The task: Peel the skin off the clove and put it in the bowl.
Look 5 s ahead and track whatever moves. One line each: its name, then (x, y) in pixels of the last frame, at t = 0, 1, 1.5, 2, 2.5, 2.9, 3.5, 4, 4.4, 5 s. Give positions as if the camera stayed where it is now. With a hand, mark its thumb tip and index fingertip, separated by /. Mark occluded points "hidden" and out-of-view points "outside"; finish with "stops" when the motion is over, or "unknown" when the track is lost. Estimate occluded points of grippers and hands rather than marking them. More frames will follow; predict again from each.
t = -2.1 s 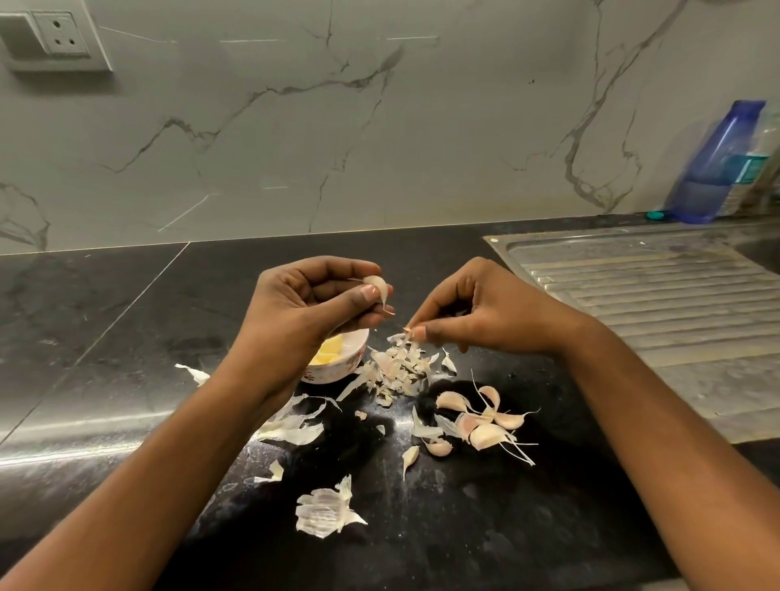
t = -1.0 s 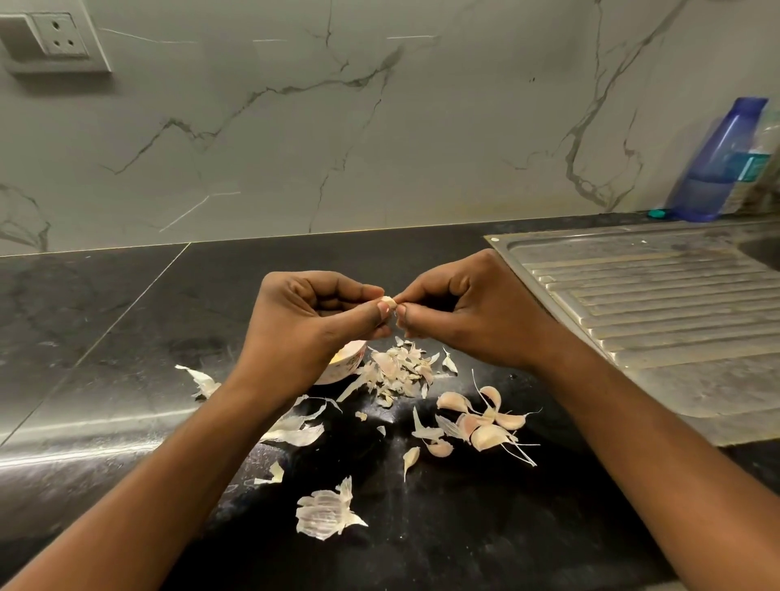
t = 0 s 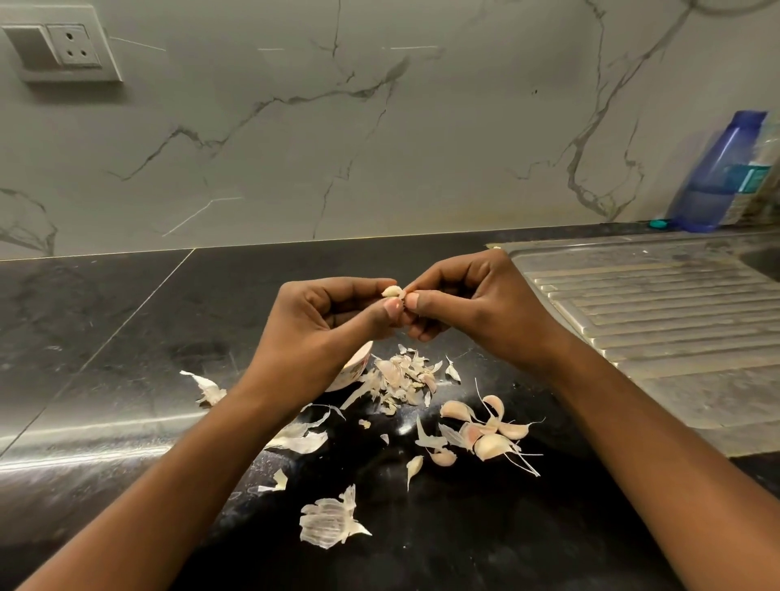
small garlic clove: (392, 294) (376, 292) (386, 300) (391, 297) (387, 306) (384, 303) (361, 294) hidden hidden hidden
left hand: (390, 312)/(394, 287) (360, 288)/(372, 284) (378, 310)/(385, 292) (382, 319)/(386, 300) (380, 320)/(386, 295) (377, 317)/(383, 292) (351, 295)/(367, 275) (344, 316)/(344, 310) (344, 337)/(341, 323) (383, 320)/(388, 324)
right hand: (416, 299)/(406, 298) (434, 284)/(426, 295) (408, 308)/(402, 300) (411, 304)/(407, 302) (410, 307)/(406, 305) (421, 293)/(419, 295) (428, 347)/(407, 341) (427, 367)/(413, 359) (444, 363)/(426, 353) (446, 411)/(438, 395)

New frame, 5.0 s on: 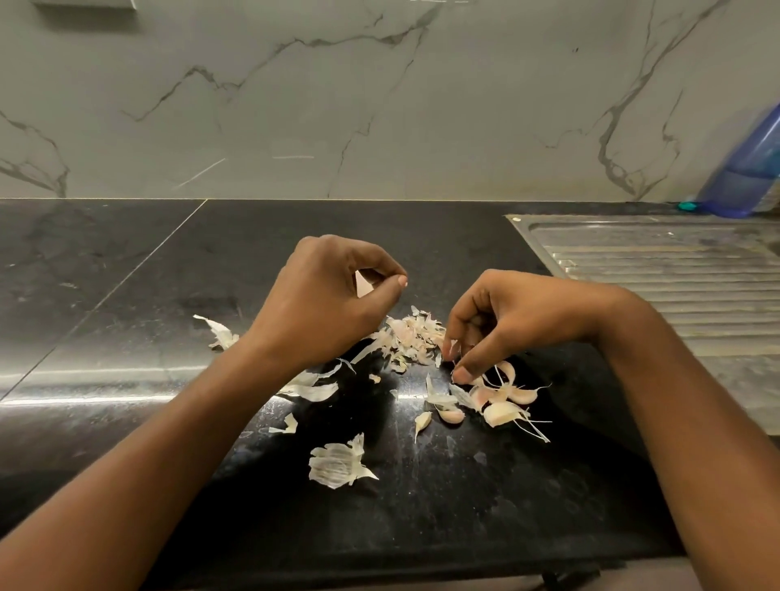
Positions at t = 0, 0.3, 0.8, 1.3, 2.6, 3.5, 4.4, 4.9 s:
garlic clove with a long thin tip: (464, 375) (470, 372) (447, 295) (427, 262) (416, 257) (410, 254) stops
left hand: (401, 276)/(406, 281) (405, 278)/(410, 280) (400, 267)/(407, 274) (413, 286)/(415, 270) (406, 268)/(412, 255) (407, 272)/(406, 249) (408, 275)/(410, 253) (405, 271)/(406, 248)
right hand: (458, 372)/(451, 357) (454, 360)/(449, 348) (446, 295)/(444, 293) (435, 263)/(429, 250) (433, 252)/(429, 253) stops

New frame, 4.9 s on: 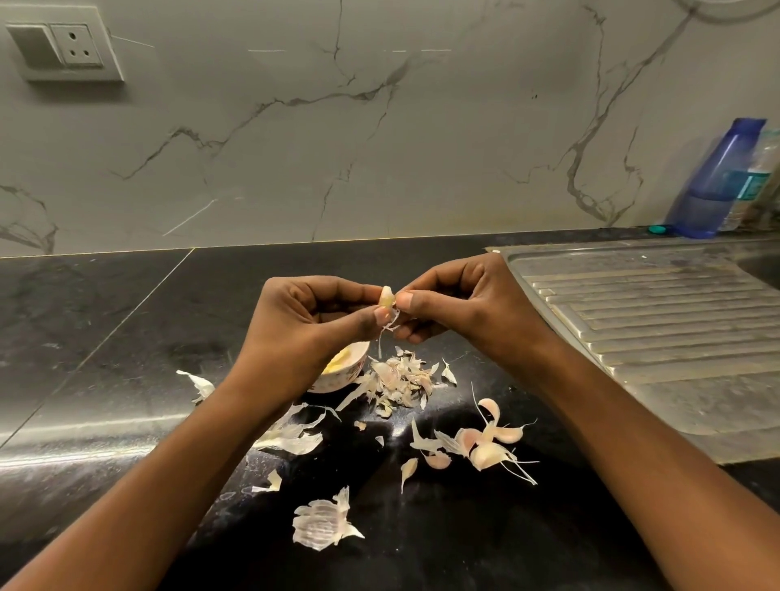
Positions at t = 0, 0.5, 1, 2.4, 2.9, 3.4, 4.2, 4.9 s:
left hand: (381, 319)/(382, 295) (387, 322)/(391, 299) (371, 305)/(388, 289) (377, 314)/(378, 291) (382, 321)/(382, 302) (381, 322)/(383, 302) (376, 314)/(385, 289) (376, 310)/(375, 287)
right hand: (408, 302)/(401, 301) (405, 301)/(405, 302) (416, 291)/(416, 296) (415, 311)/(408, 299) (409, 308)/(399, 303) (408, 308)/(398, 303) (411, 295)/(403, 293) (405, 302)/(397, 301)

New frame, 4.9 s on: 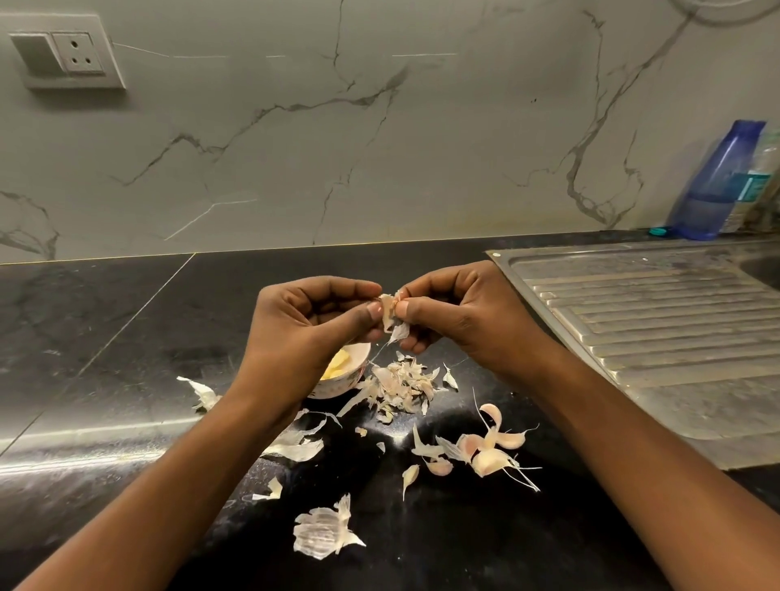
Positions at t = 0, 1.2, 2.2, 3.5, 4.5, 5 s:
left hand: (376, 316)/(375, 292) (374, 315)/(364, 297) (365, 317)/(367, 298) (360, 320)/(368, 291) (394, 329)/(387, 310) (392, 328)/(391, 308)
right hand: (406, 307)/(398, 306) (410, 312)/(402, 312) (403, 311)/(400, 319) (438, 320)/(408, 308) (407, 323)/(402, 322) (403, 320)/(400, 323)

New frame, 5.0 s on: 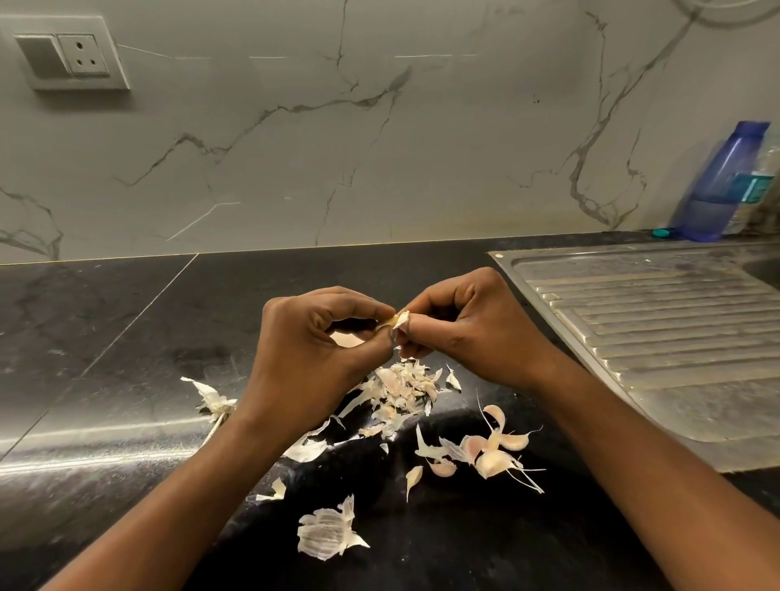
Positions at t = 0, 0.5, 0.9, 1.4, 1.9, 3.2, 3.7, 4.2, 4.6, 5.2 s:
garlic clove with a long thin tip: (396, 322) (382, 304) (383, 310) (390, 319) (356, 288) (391, 313) stops
left hand: (395, 329)/(395, 309) (371, 311)/(376, 282) (382, 322)/(385, 293) (390, 329)/(393, 306) (351, 299)/(352, 274) (386, 325)/(381, 304) (382, 320)/(376, 306) (377, 319)/(370, 308) (374, 314)/(368, 303) (376, 318)/(380, 302)
right hand: (407, 321)/(403, 324) (416, 320)/(414, 325) (429, 328)/(411, 312) (411, 318)/(405, 319) (415, 317)/(413, 323) (412, 316)/(403, 318) (409, 320)/(399, 314) (410, 319)/(397, 316) (415, 314)/(402, 314) (414, 307)/(407, 306)

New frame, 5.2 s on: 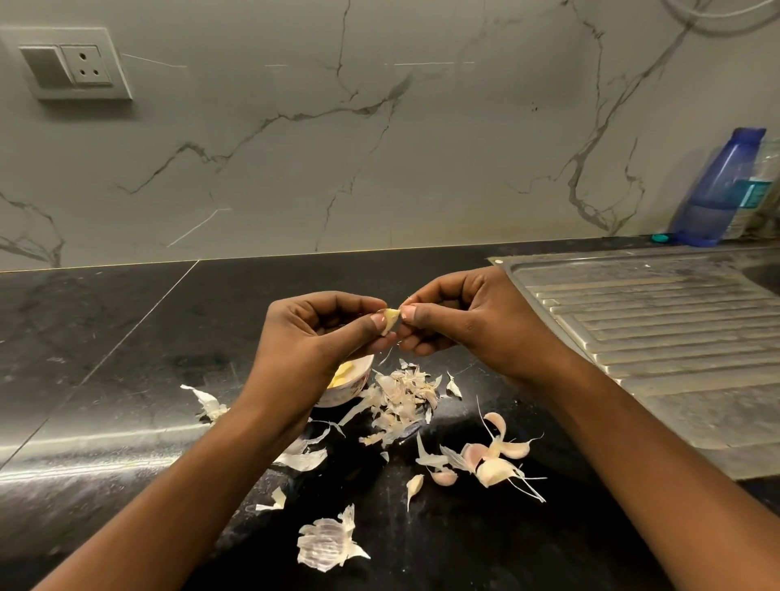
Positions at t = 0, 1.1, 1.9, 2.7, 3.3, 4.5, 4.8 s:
garlic clove with a long thin tip: (390, 319) (384, 321) (393, 322) (400, 321) (388, 308) (397, 324) (376, 303)
left hand: (377, 326)/(380, 310) (393, 336)/(382, 310) (391, 340)/(387, 314) (388, 331)/(403, 329) (375, 316)/(393, 317) (381, 328)/(400, 327) (360, 309)/(382, 304)
right hand: (414, 314)/(408, 313) (403, 328)/(398, 323) (408, 323)/(405, 324) (417, 318)/(409, 324) (421, 317)/(424, 320) (408, 322)/(407, 325) (421, 310)/(419, 315)

